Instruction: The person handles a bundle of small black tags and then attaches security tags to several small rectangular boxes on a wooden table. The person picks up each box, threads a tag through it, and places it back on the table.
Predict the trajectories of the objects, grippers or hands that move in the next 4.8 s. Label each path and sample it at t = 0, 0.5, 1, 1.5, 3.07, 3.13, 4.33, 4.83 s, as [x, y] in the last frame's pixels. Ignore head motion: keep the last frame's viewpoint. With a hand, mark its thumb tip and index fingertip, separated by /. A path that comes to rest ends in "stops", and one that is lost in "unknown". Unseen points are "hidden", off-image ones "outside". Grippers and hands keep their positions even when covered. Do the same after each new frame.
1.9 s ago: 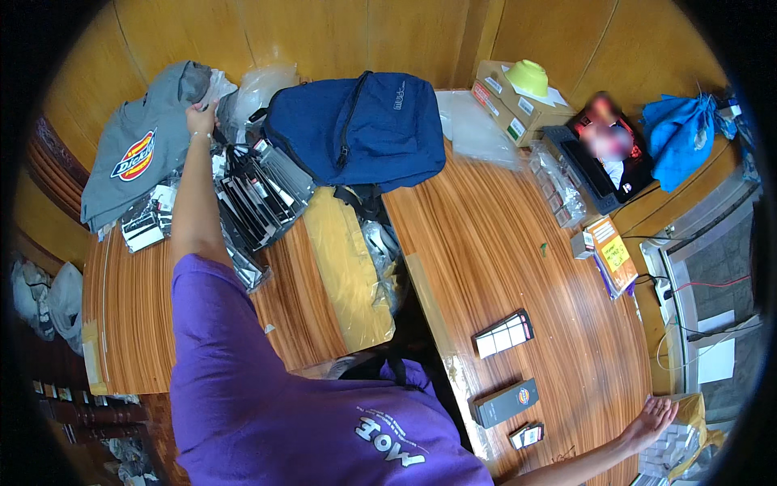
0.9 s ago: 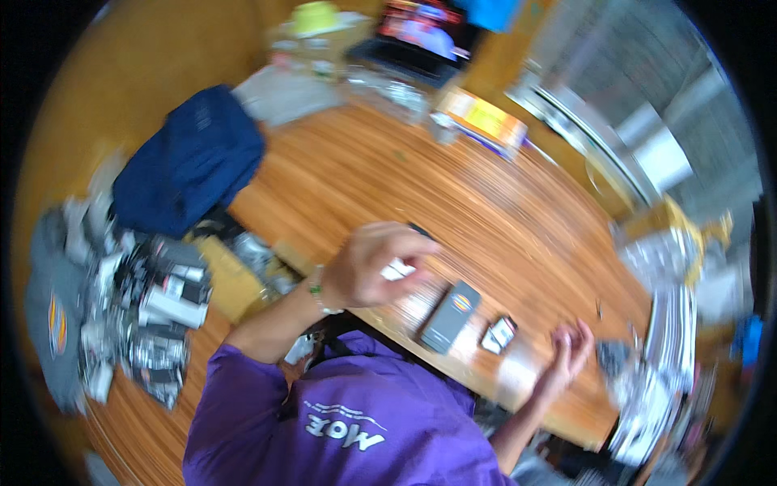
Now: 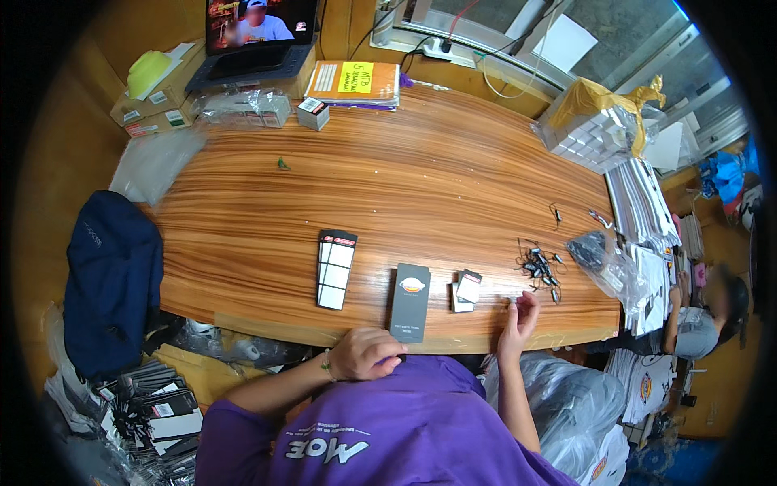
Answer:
black Dickies hang tag: [410, 303] [410, 303] [410, 303] [410, 303] [393, 310] [396, 309] [419, 308] [418, 320]
small barcode tag: [469, 287] [469, 287] [469, 287] [465, 286] [468, 287] [470, 287] [416, 291] [419, 304]
left hand: [399, 359]/[404, 348] [328, 250]/[323, 225] [344, 255]/[339, 231] [402, 310]/[397, 256] [395, 288]/[401, 270] [396, 286]/[401, 271] [408, 282]/[408, 272] [413, 293]/[415, 281]
right hand: [513, 305]/[525, 292] [508, 303]/[510, 296] [507, 302]/[510, 292] [470, 289]/[480, 260] [472, 290]/[474, 272] [473, 289]/[476, 272] [560, 285]/[561, 282] [564, 287]/[563, 284]

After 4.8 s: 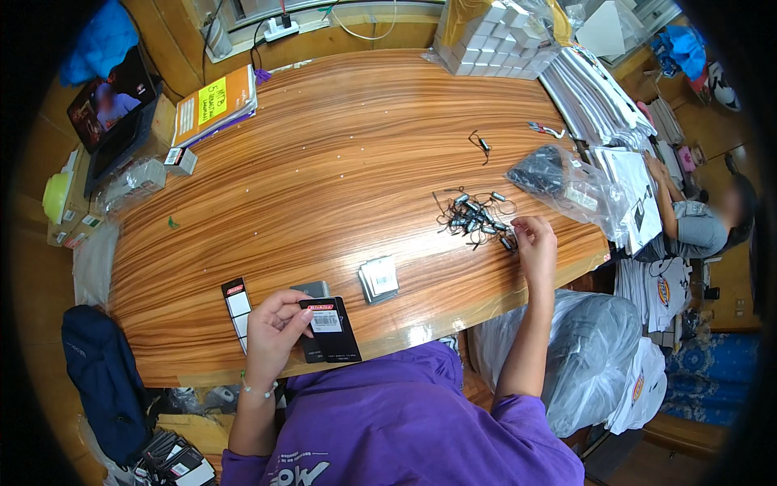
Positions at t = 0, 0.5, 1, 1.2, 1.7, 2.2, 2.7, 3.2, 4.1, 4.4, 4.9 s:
black Dickies hang tag: [333, 333] [335, 332] [311, 316] [323, 305] [307, 226] [288, 224] [289, 236] [241, 205] [242, 219] [239, 217] [227, 210]
small barcode tag: [324, 317] [327, 316] [307, 299] [325, 288] [305, 208] [285, 209] [288, 219] [234, 194] [239, 199] [240, 199] [245, 211]
black string seal fastener: [506, 242] [492, 227] [528, 191] [529, 180] [259, 174] [249, 185] [271, 185] [247, 191] [264, 230] [265, 228] [274, 242]
left hand: [308, 311]/[308, 296] [312, 312]/[312, 299] [285, 297]/[285, 284] [297, 287]/[301, 274] [283, 209]/[283, 200] [263, 208]/[257, 194] [269, 218]/[265, 208] [219, 201]/[210, 189] [224, 200]/[219, 185] [225, 201]/[219, 187] [226, 213]/[217, 194]
right hand: [519, 229]/[517, 224] [501, 228]/[503, 220] [528, 188]/[530, 184] [538, 161]/[538, 157] [258, 162]/[250, 147] [248, 167]/[244, 155] [336, 81]/[337, 72] [249, 176]/[244, 170] [243, 192]/[241, 184] [243, 191]/[244, 180] [236, 194]/[237, 183]

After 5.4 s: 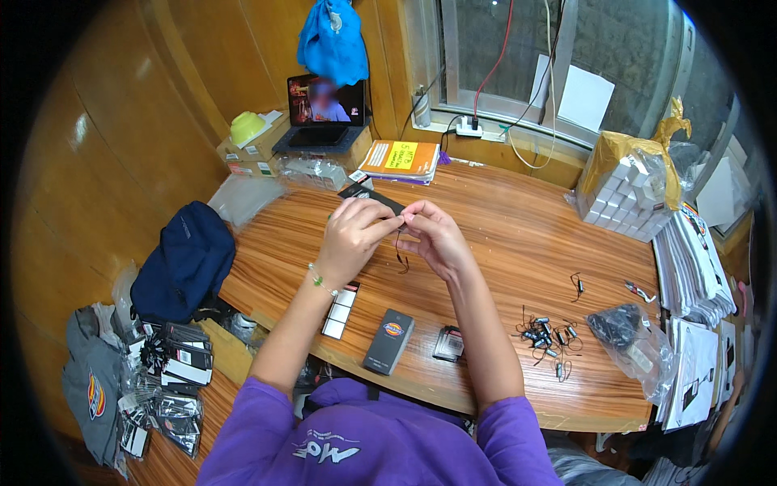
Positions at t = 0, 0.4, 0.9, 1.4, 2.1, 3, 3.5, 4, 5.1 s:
black Dickies hang tag: [374, 198] [390, 266] [443, 242] [407, 260] [418, 254] [415, 244] [415, 244] [415, 242] [427, 216]
small barcode tag: [394, 249] [394, 257] hidden hidden hidden [413, 235] [412, 235] [413, 235] [425, 215]
black string seal fastener: [401, 255] [414, 230] [402, 232] [391, 233] [423, 238] [431, 224] [432, 225] [432, 221] [434, 201]
long white strip tag: [340, 310] [340, 310] [342, 304] [354, 242] [393, 202] [366, 170] [372, 171] hidden [403, 200]
left hand: [387, 229]/[398, 219] [392, 252]/[399, 238] [347, 308]/[354, 277] [364, 244]/[366, 228] [419, 221]/[424, 210] [417, 215]/[425, 210] [418, 219]/[426, 212] [426, 225]/[426, 212] [428, 222]/[426, 209]
right hand: [407, 214]/[402, 211] [440, 191]/[435, 190] [428, 207]/[425, 203] [397, 237]/[399, 217] [433, 217]/[437, 199] [437, 211]/[434, 213] [433, 210]/[431, 219] [434, 206]/[431, 213] [476, 190]/[471, 192]

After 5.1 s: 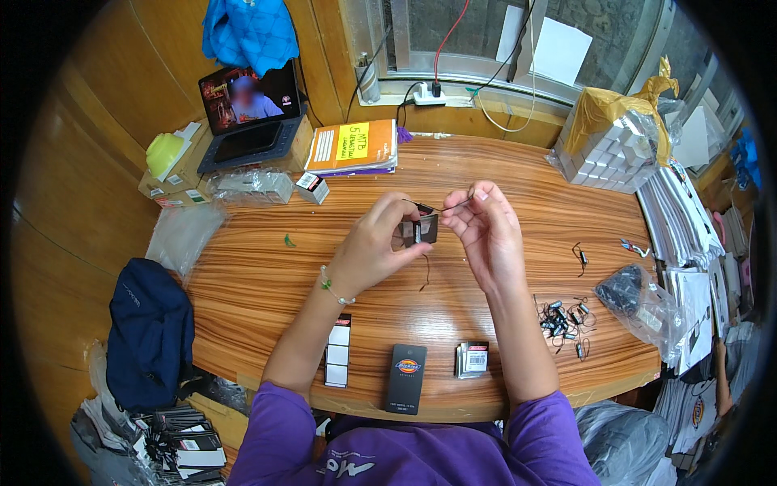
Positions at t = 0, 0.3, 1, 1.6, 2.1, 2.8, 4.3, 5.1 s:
black Dickies hang tag: [420, 231] [428, 257] [418, 265] [421, 269] [413, 279] [420, 265] [393, 262] [394, 259]
small barcode tag: [418, 231] [425, 242] hidden hidden hidden hidden [400, 270] [401, 269]
black string seal fastener: [425, 209] [430, 211] [418, 223] [419, 227] [421, 238] [419, 243] [403, 299] [396, 275]
long white strip tag: [402, 237] [397, 255] hidden hidden hidden hidden hidden hidden
left hand: [419, 235]/[414, 221] [416, 232]/[414, 217] [409, 231]/[412, 215] [411, 234]/[415, 220] [413, 241]/[417, 228] [408, 245]/[415, 233] [399, 305]/[402, 299] [403, 304]/[405, 297]
right hand: [481, 190]/[474, 192] [501, 188]/[498, 187] [435, 228]/[439, 214] [437, 231]/[447, 212] [429, 235]/[440, 217] [426, 245]/[421, 248] [452, 201]/[440, 203] [443, 204]/[435, 205]

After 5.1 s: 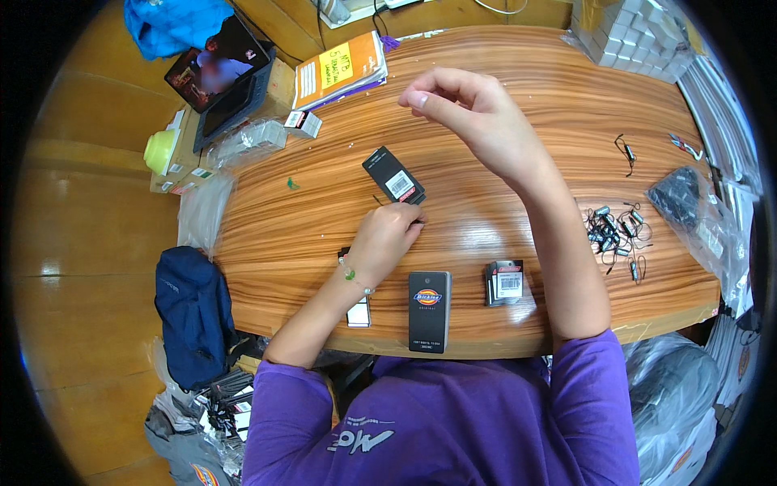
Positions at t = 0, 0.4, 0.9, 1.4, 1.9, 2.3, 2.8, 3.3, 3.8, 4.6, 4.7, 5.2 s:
black Dickies hang tag: [393, 176] [390, 184] [379, 192] [388, 217] [377, 217] [394, 222] [411, 209] [406, 199] stops
small barcode tag: [401, 186] [393, 180] [389, 183] [385, 185] [381, 188] [400, 201] [411, 190] stops
black string seal fastener: [397, 194] [386, 179] [391, 134] [397, 133] [411, 136] [416, 147] [420, 138] [431, 132] [407, 137] stops
long white strip tag: hidden hidden hidden [365, 244] [363, 254] [373, 261] [400, 245] stops
black Dickies hang tag: [427, 312] [427, 312] [427, 312] [427, 312] [427, 312] [427, 312] [427, 312] [427, 312] [427, 312] [430, 319] [440, 317] [443, 304]
small barcode tag: [507, 281] [507, 281] [507, 281] [507, 281] [507, 281] [507, 281] [507, 281] [507, 281] [507, 281] [452, 323] [438, 311] [434, 295]
left hand: [419, 225]/[420, 216] [388, 182]/[392, 172] [400, 193]/[375, 181] [397, 199]/[381, 197] [421, 190]/[396, 163] [410, 196]/[397, 170] [412, 218]/[410, 187] [375, 234]/[356, 194] [423, 316]/[417, 269] [415, 300]/[413, 277] [423, 303]/[420, 280] [414, 287]/[416, 269]
right hand: [410, 98]/[407, 103] [401, 134]/[393, 131] [379, 148]/[379, 161] [386, 141]/[378, 150] [426, 98]/[415, 105] [408, 96]/[404, 105] [400, 83]/[402, 88] [404, 72]/[408, 72] [491, 248]/[495, 236] [465, 316]/[455, 288] [451, 311]/[446, 269] [635, 272]/[641, 269]

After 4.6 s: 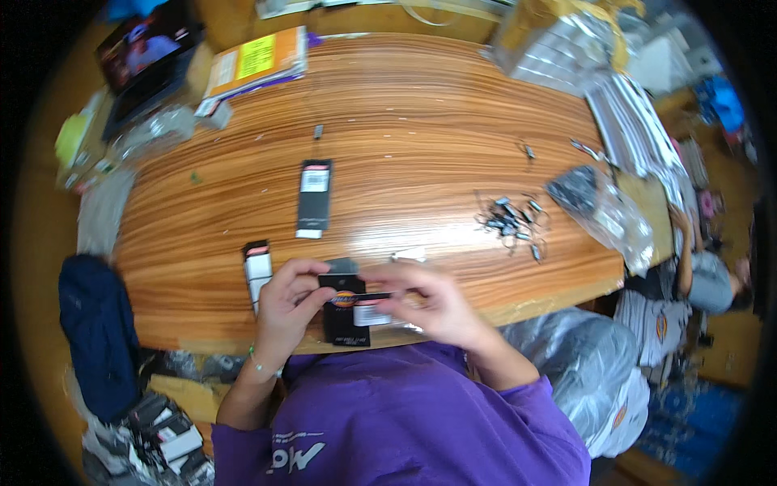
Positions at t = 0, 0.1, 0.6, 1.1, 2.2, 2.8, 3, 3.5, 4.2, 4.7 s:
black Dickies hang tag: [346, 310] [356, 306] [358, 293] [412, 285] [368, 236] [363, 231] [365, 231] [370, 228] [377, 228] [381, 242]
small barcode tag: [371, 310] [354, 300] [346, 285] [408, 284] [371, 230] [368, 222] [370, 222] [373, 221] [379, 230] [383, 237]
black string seal fastener: [535, 250] [535, 250] [534, 251] [487, 235] [427, 222] [379, 219] [380, 218] [383, 216] [407, 252] [412, 252]
left hand: [328, 291]/[325, 268] [337, 293]/[333, 271] [327, 278]/[328, 259] [395, 281]/[403, 269] [361, 224]/[365, 209] [362, 219]/[359, 204] [364, 222]/[362, 209] [367, 223]/[365, 211] [373, 228]/[377, 213] [378, 233]/[382, 219]
right hand: [383, 302]/[371, 274] [369, 298]/[362, 256] [537, 255]/[542, 253] [493, 242]/[488, 227] [467, 200]/[458, 196] [385, 224]/[390, 223] [386, 223]/[392, 224] [389, 223]/[394, 224] [388, 223]/[395, 213] [395, 228]/[412, 218]

